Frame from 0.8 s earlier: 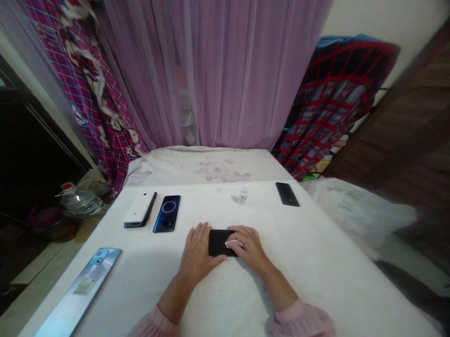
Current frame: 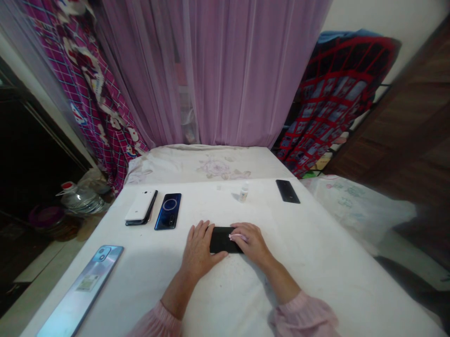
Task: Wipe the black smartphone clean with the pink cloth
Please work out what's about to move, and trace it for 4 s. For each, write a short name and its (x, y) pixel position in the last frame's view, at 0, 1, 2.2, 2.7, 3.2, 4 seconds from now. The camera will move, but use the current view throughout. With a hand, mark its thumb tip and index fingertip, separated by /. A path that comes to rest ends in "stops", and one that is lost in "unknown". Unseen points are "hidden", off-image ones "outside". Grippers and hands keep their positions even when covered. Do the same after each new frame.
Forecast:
small pink cloth: (238, 237) (239, 230) (245, 238) (245, 229) (244, 227) (248, 235)
left hand: (223, 251)/(215, 226) (224, 250)/(215, 226) (224, 251)/(214, 226) (224, 251)/(214, 226) (228, 252)/(220, 224) (231, 250)/(226, 227)
right hand: (232, 235)/(230, 238) (234, 228)/(232, 230) (241, 236)/(239, 239) (239, 228)/(238, 231) (239, 225)/(238, 228) (244, 233)/(241, 235)

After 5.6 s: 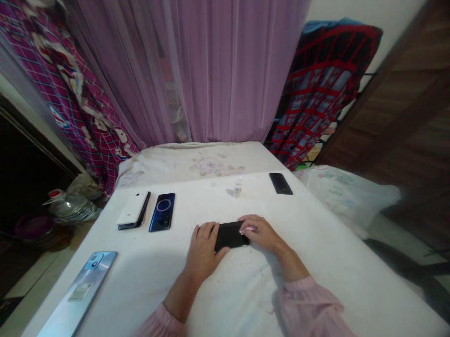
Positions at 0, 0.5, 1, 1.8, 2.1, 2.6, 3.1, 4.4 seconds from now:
small pink cloth: (248, 229) (243, 222) (245, 226) (245, 228) (242, 223) (235, 224) (241, 223) (246, 221)
right hand: (244, 230)/(240, 232) (239, 221)/(236, 223) (241, 227)/(238, 229) (240, 229)/(238, 231) (237, 223)/(235, 225) (230, 223)/(228, 224) (236, 222)/(233, 223) (242, 220)/(239, 222)

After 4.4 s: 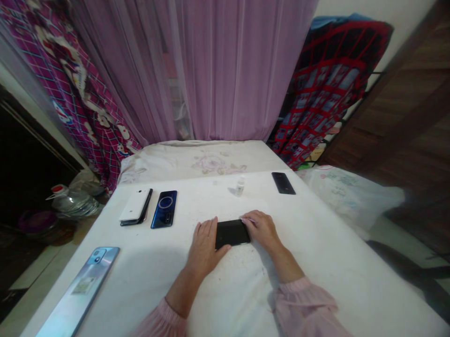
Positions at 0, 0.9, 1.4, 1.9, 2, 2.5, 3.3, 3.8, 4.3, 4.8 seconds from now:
black smartphone: (226, 234) (217, 229) (227, 241) (231, 231) (231, 232) (229, 225) (227, 224) (225, 225) stops
small pink cloth: (247, 220) (244, 220) (244, 217) (239, 212) (240, 211) (235, 205) (230, 204) (231, 206) (232, 208) (230, 204)
left hand: (227, 244)/(218, 218) (217, 239)/(204, 218) (227, 270)/(227, 244) (242, 261)/(240, 237) (244, 260)/(244, 236) (243, 245)/(240, 225) (243, 247)/(239, 224) stops
right hand: (244, 218)/(240, 220) (240, 217)/(239, 219) (241, 216)/(239, 214) (237, 213)/(232, 209) (238, 211)/(233, 209) (233, 204)/(230, 202) (229, 203)/(224, 205) (231, 207)/(227, 210) (232, 209)/(227, 212) (231, 204)/(225, 205)

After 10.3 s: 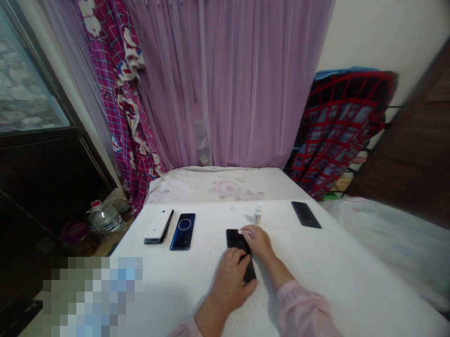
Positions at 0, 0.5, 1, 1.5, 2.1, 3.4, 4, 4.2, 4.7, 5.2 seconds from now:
small pink cloth: (245, 232) (248, 241) (246, 231) (247, 236) (248, 239) (247, 232) (249, 237) (248, 232) (251, 243) (249, 234)
right hand: (244, 231)/(240, 232) (244, 242)/(244, 242) (243, 231)/(241, 233) (243, 235)/(243, 238) (244, 238)/(244, 241) (245, 230)/(243, 232) (245, 236)/(245, 239) (245, 231)/(243, 232) (247, 245)/(247, 246) (246, 233)/(244, 234)

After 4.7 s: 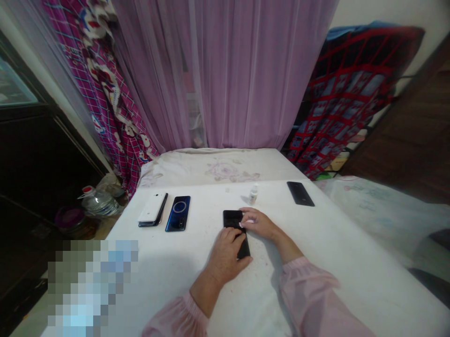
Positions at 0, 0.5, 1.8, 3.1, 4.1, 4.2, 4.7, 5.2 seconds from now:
black smartphone: (236, 233) (236, 234) (236, 234) (225, 232) (227, 232) (226, 233) stops
small pink cloth: (246, 223) (244, 214) (248, 221) (247, 220) (241, 216) (242, 218) (245, 221) (248, 229)
left hand: (252, 259)/(249, 237) (252, 259)/(249, 238) (252, 260)/(249, 238) (230, 246)/(226, 226) (229, 242)/(226, 225) (226, 243)/(225, 225) (230, 248)/(223, 224) (229, 248)/(222, 224)
right hand: (242, 224)/(242, 225) (241, 213)/(239, 214) (243, 223)/(243, 224) (243, 220)/(240, 221) (237, 216)/(234, 218) (238, 219)/(235, 220) (239, 222)/(236, 224) (242, 231)/(241, 233)

